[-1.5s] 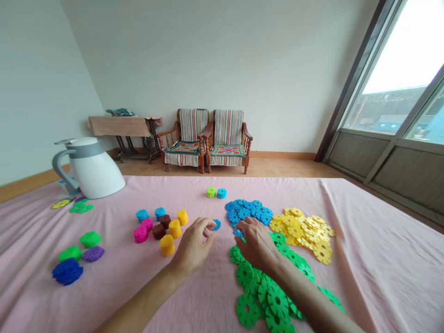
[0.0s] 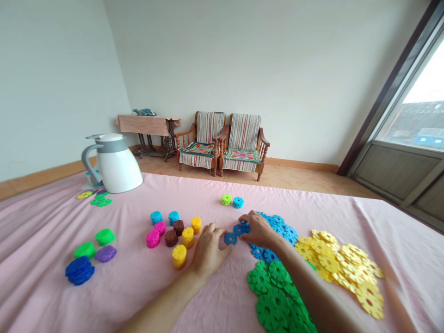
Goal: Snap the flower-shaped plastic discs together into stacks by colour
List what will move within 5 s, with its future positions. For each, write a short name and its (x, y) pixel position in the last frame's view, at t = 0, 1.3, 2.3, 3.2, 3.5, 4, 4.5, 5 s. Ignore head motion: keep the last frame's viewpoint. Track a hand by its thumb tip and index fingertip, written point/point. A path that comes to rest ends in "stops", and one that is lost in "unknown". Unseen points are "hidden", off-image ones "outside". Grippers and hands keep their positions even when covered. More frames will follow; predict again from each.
blue flower disc: hidden hidden hidden hidden (259, 235) (245, 230) (234, 236) hidden
right hand: (243, 237)/(239, 222) (249, 221)/(246, 214) (247, 229)/(248, 224) (258, 235)/(253, 229) (262, 246)/(253, 233) (248, 238)/(244, 230) (238, 237)/(235, 228) (260, 247)/(250, 233)

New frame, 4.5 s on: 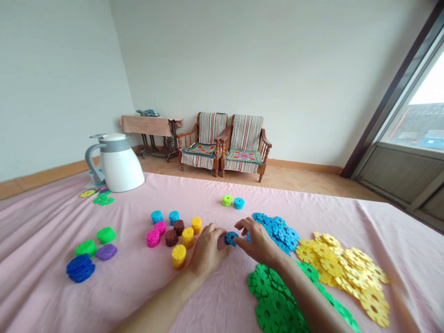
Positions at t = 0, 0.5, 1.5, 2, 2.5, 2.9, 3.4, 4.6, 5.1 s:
blue flower disc: hidden (254, 238) (234, 235) hidden hidden hidden hidden hidden hidden
blue flower disc: hidden hidden hidden hidden hidden hidden hidden (259, 239) (242, 231)
left hand: (229, 244)/(230, 236) (233, 243)/(233, 233) (227, 245)/(230, 237) (225, 244)/(226, 226) (224, 245)/(228, 228) (229, 244)/(229, 223) (230, 245)/(231, 227) (229, 243)/(228, 222) (228, 244)/(227, 220)
right hand: (238, 238)/(235, 229) (261, 249)/(251, 234) (238, 238)/(233, 229) (245, 239)/(235, 228) (248, 235)/(239, 225) (268, 241)/(264, 228) (270, 235)/(264, 234) (265, 247)/(258, 240) (249, 233)/(249, 231)

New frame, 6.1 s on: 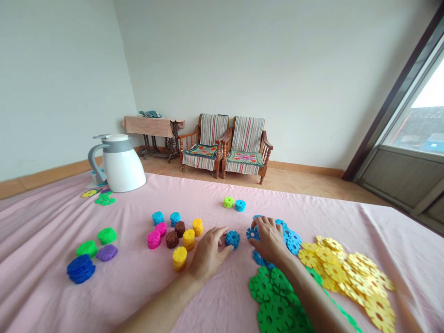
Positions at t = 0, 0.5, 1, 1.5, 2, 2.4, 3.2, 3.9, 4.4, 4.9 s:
blue flower disc: (252, 234) (235, 234) (233, 237) hidden hidden hidden hidden hidden hidden hidden
blue flower disc: hidden hidden hidden hidden hidden (256, 234) (249, 237) (245, 238) (244, 239) (240, 231)
left hand: (231, 247)/(233, 230) (230, 247)/(233, 234) (229, 246)/(230, 229) (230, 246)/(232, 231) (233, 245)/(234, 230) (232, 246)/(232, 229) (234, 247)/(234, 232) (232, 248)/(230, 239) stops
right hand: (255, 238)/(253, 229) (241, 235)/(240, 233) (246, 239)/(236, 229) (247, 239)/(235, 234) (278, 232)/(274, 223) (265, 241)/(258, 228) (252, 244)/(249, 232) (252, 244)/(251, 235) (248, 246)/(246, 237) (246, 229)/(247, 230)

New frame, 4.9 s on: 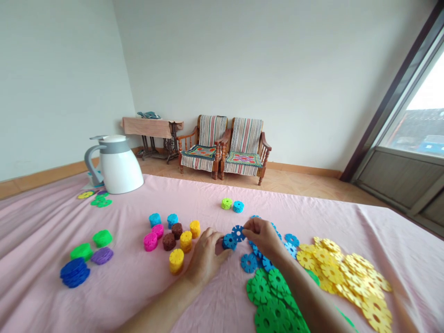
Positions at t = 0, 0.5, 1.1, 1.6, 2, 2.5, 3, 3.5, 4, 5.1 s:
blue flower disc: hidden hidden (240, 241) (231, 238) hidden hidden hidden hidden hidden hidden
blue flower disc: hidden hidden hidden hidden hidden hidden (267, 258) (255, 243) (229, 238) (230, 237)
left hand: (229, 249)/(230, 242) (228, 249)/(229, 244) (228, 249)/(229, 243) (228, 249)/(229, 239) (231, 248)/(232, 228) (230, 248)/(231, 229) (227, 251)/(228, 227) stops
right hand: (244, 231)/(245, 232) (251, 243)/(247, 243) (244, 240)/(244, 240) (245, 236)/(241, 234) (247, 247)/(238, 246) (254, 240)/(245, 239) (277, 263)/(269, 254) (261, 242)/(261, 245) (238, 237)/(237, 237) (237, 235)/(238, 234)

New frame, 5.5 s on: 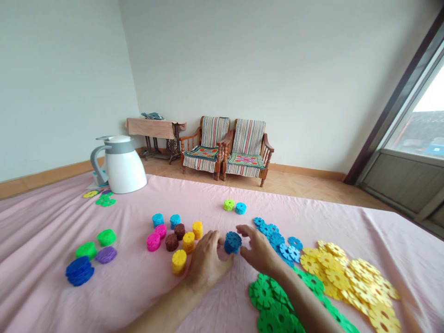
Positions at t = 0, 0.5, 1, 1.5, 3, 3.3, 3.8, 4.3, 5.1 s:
left hand: (227, 251)/(226, 248) (226, 251)/(226, 254) (216, 251)/(223, 243) (216, 249)/(226, 234) (220, 248)/(231, 238) (219, 243)/(228, 238) (238, 278)/(252, 280) (246, 324)/(247, 329) (245, 328)/(245, 330)
right hand: (244, 248)/(235, 229) (243, 255)/(230, 228) (254, 251)/(239, 232) (256, 249)/(247, 250) (252, 250)/(241, 254) (274, 247)/(264, 245) (272, 247)/(266, 239) (266, 232)/(264, 223) (269, 239)/(265, 231)

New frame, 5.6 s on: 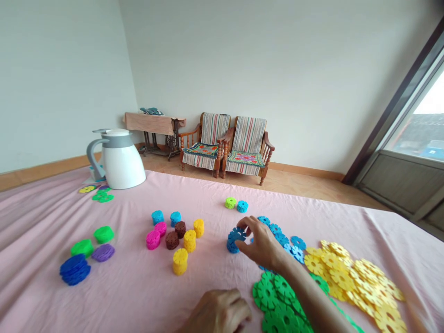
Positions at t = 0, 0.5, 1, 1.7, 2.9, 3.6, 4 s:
blue flower disc: hidden hidden (268, 233) (250, 226) (236, 235) hidden hidden
blue flower disc: hidden hidden hidden hidden (266, 245) (237, 233) (235, 236)
right hand: (242, 241)/(239, 230) (247, 227)/(245, 220) (264, 236)/(265, 229) (251, 232)/(247, 225) (273, 254)/(264, 243) (238, 244)/(235, 231) (257, 233)/(254, 230)

